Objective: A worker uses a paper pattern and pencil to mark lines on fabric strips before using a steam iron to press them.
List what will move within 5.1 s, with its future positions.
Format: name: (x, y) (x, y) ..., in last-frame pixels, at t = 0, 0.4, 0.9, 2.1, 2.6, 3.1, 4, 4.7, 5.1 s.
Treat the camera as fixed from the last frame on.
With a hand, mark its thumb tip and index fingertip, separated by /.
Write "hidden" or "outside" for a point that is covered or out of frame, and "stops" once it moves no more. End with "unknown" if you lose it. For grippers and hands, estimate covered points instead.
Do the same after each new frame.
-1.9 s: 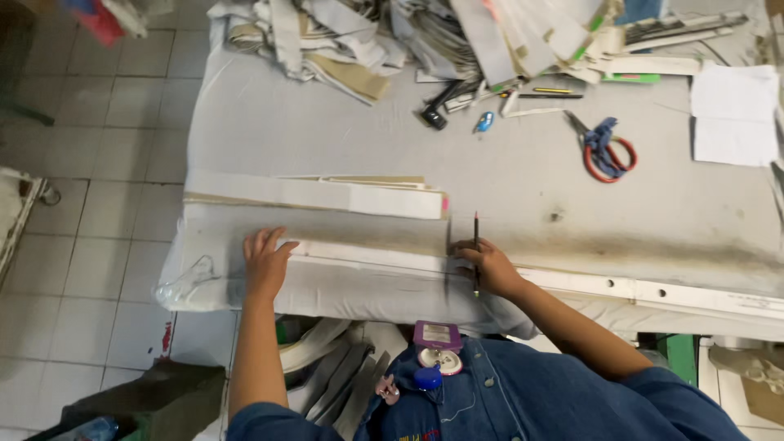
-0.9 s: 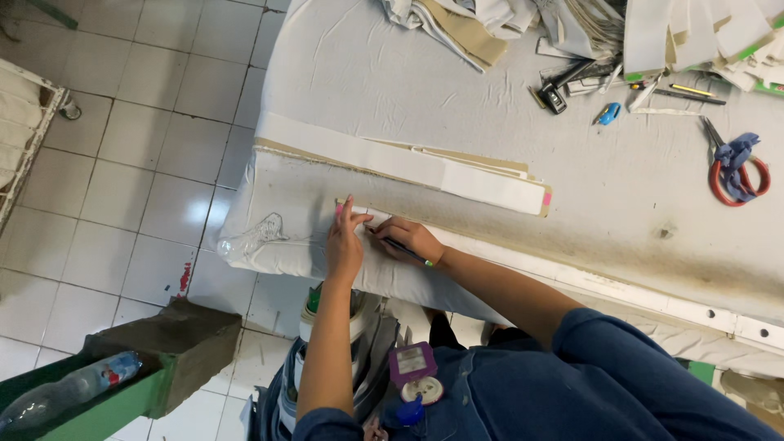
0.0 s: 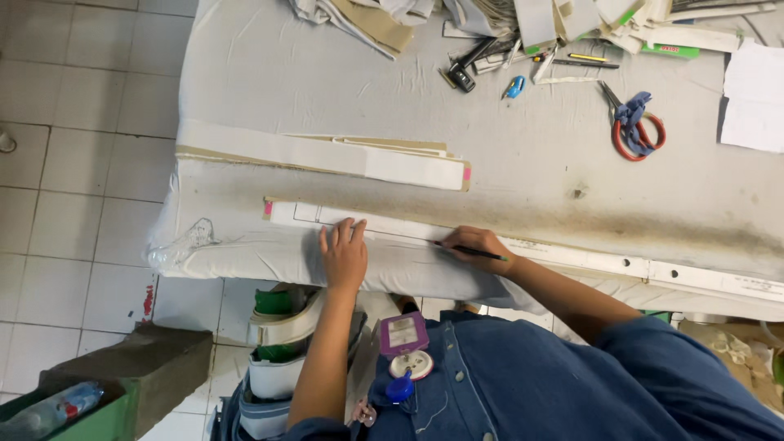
black pencil with green end: (470, 251) (382, 159) (294, 179) (329, 171) (464, 204) (622, 243) (659, 244) (456, 335) (325, 334)
long white paper pattern with two holes: (649, 268) (649, 268) (649, 268) (649, 268) (578, 224) (597, 201) (564, 209) (515, 214) (515, 214)
white and beige fabric strip with pink sticker: (625, 281) (625, 281) (625, 281) (625, 281) (625, 281) (625, 281) (625, 281) (312, 395) (274, 350)
left hand: (360, 248)/(365, 231) (321, 229)/(303, 213) (304, 225)/(277, 209) (302, 227)/(276, 210) (278, 248)/(264, 218) (587, 183)/(573, 166) (430, 188)/(397, 182) (242, 430)/(236, 420) (253, 347)/(247, 361)
right hand: (449, 257)/(447, 254) (369, 181)/(365, 184) (289, 215)/(294, 205) (325, 204)/(325, 197) (671, 119)/(661, 118) (620, 272)/(614, 232) (675, 257)/(668, 253) (477, 343)/(468, 329) (333, 353)/(333, 334)

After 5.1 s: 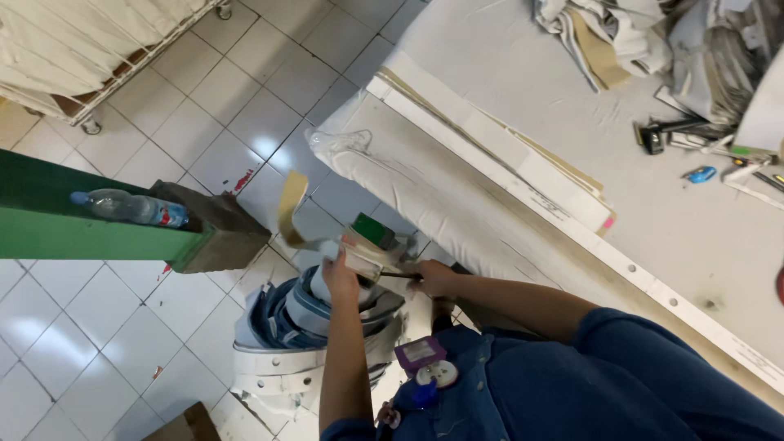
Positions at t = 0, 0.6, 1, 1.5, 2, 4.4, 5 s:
black pencil with green end: (402, 274) (542, 171) (539, 187) (564, 146) outside (741, 392) (710, 365)
white and beige fabric strip with pink sticker: (496, 141) (496, 141) (496, 141) (474, 125) (579, 175) (551, 232) (614, 268)
left hand: (349, 245)/(330, 255) (431, 195)/(417, 178) (515, 198)/(509, 191) (413, 18)/(416, 14) outside (315, 100)/(278, 96) (520, 274)/(527, 255)
right hand: (401, 293)/(406, 280) (556, 196)/(560, 187) (563, 198)/(565, 191) (566, 177)/(564, 170) outside (723, 363)/(682, 349) (704, 355)/(694, 344)

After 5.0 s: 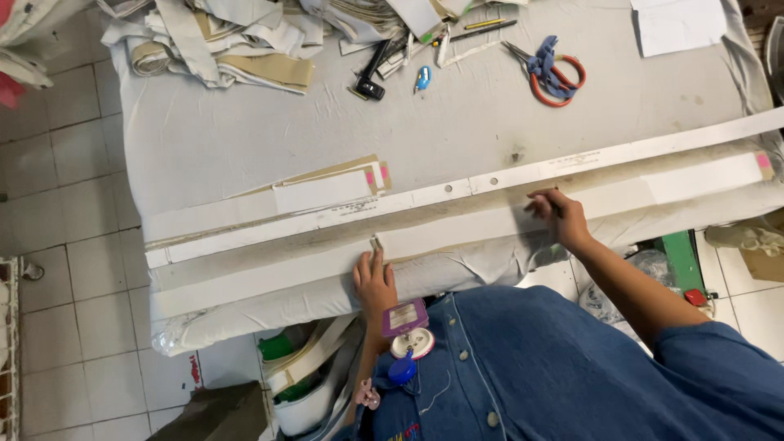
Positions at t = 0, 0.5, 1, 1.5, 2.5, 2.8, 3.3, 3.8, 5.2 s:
black pencil with green end: (552, 206) (624, 163) (534, 227) (450, 231) (431, 240) (431, 236) (435, 233) (727, 171) outside
long white paper pattern with two holes: (470, 185) (473, 189) (407, 256) (405, 246) (389, 255) (386, 252) (416, 240) (380, 254) (380, 254)
white and beige fabric strip with pink sticker: (410, 241) (434, 226) stops
left hand: (393, 274)/(381, 258) (410, 266)/(406, 260) (188, 307)/(167, 327) (223, 295)/(190, 315) (199, 315)/(166, 337) (200, 312)/(165, 336) (391, 269)/(385, 256) (412, 255)/(393, 250) (711, 200)/(725, 180)
right hand: (543, 203)/(532, 202) (626, 174)/(615, 159) (536, 235)/(523, 220) (456, 243)/(453, 230) (432, 252)/(434, 240) (432, 249)/(434, 237) (443, 247)/(445, 233) (727, 180)/(722, 168) (780, 171)/(778, 171)

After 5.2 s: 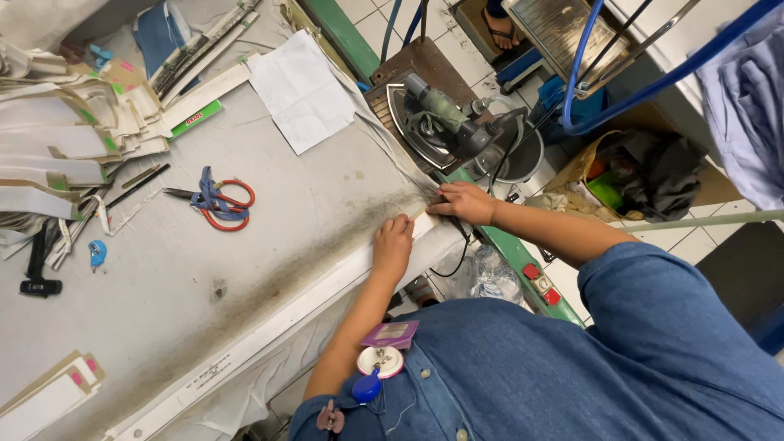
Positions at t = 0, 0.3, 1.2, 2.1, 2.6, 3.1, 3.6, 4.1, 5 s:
black pencil with green end: (454, 220) (427, 107) (405, 241) (363, 273) (397, 259) (375, 247) (322, 287) (244, 350) (168, 396)
steam iron with hose: (439, 123) (431, 123) (404, 236) (360, 268) (387, 258) (371, 250) (325, 288) (243, 348) (172, 391)
left hand: (411, 249)/(412, 229) (411, 247)/(412, 229) (301, 315)/(298, 313) (280, 324)/(247, 310) (248, 357)/(242, 351) (328, 308)/(325, 304) (255, 352)/(234, 334) (224, 389)/(215, 376) (152, 421)/(152, 424)
right hand: (433, 217)/(434, 214) (416, 114)/(430, 86) (387, 259)/(395, 236) (348, 294)/(347, 267) (375, 274)/(378, 252) (357, 271)/(359, 245) (309, 318)/(308, 286) (225, 380)/(230, 347) (150, 426)/(161, 391)

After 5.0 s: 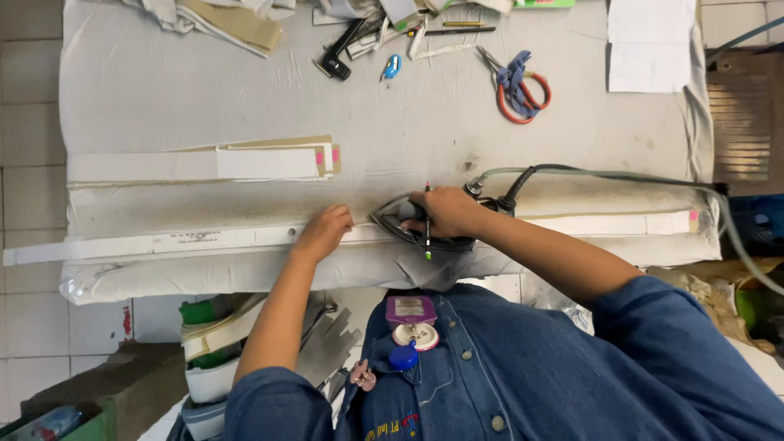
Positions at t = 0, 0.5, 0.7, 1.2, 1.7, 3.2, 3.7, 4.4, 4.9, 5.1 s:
black pencil with green end: (428, 222) (344, 230) (336, 236) (291, 232) (247, 244) (47, 254) (207, 241) (394, 227) (367, 232) (369, 239)
steam iron with hose: (426, 220) (345, 229) (335, 232) (289, 233) (241, 236) (81, 249) (204, 239) (383, 238) (356, 228) (377, 230)
left hand: (354, 235)/(353, 237) (290, 242)/(291, 244) (226, 245)/(226, 242) (241, 242)/(237, 249) (191, 259)/(177, 228) (44, 281)/outside (129, 261)/(133, 245) (251, 252)/(233, 223) (279, 236)/(272, 216) (280, 182)/(268, 158)
right hand: (408, 236)/(416, 215) (327, 244)/(339, 222) (315, 247)/(329, 225) (267, 247)/(283, 222) (228, 260)/(239, 234) (30, 248)/(67, 232) (181, 256)/(203, 233) (356, 236)/(378, 225) (335, 241)/(352, 218) (339, 239)/(358, 219)

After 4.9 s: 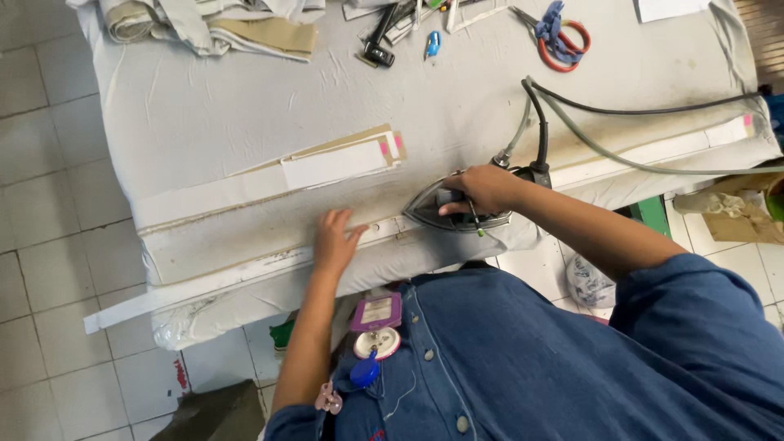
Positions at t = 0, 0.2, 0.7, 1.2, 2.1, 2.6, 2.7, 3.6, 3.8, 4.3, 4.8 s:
black pencil with green end: (472, 206) (476, 212) (655, 116) outside (558, 193) (293, 276) (259, 293) (420, 241) (454, 235) (524, 217) (741, 134)
steam iron with hose: (459, 205) (472, 204) (511, 221) (782, 58) hidden hidden hidden hidden hidden outside outside
left hand: (370, 234)/(358, 216) (373, 176)/(357, 155) (709, 210)/(732, 188) (521, 217)/(536, 195) (319, 261)/(319, 245) (216, 294)/(216, 283) (213, 290)/(213, 283) (355, 274)/(347, 249) (406, 248)/(409, 232) (441, 225)/(444, 224) (524, 210)/(537, 196)
right hand: (445, 220)/(449, 198) (450, 217)/(457, 197) (534, 198)/(529, 194) outside (540, 204)/(532, 189) (272, 287)/(268, 279) (237, 307)/(231, 300) (389, 259)/(386, 255) (430, 249)/(428, 244) (513, 225)/(496, 223) (734, 138)/(732, 136)

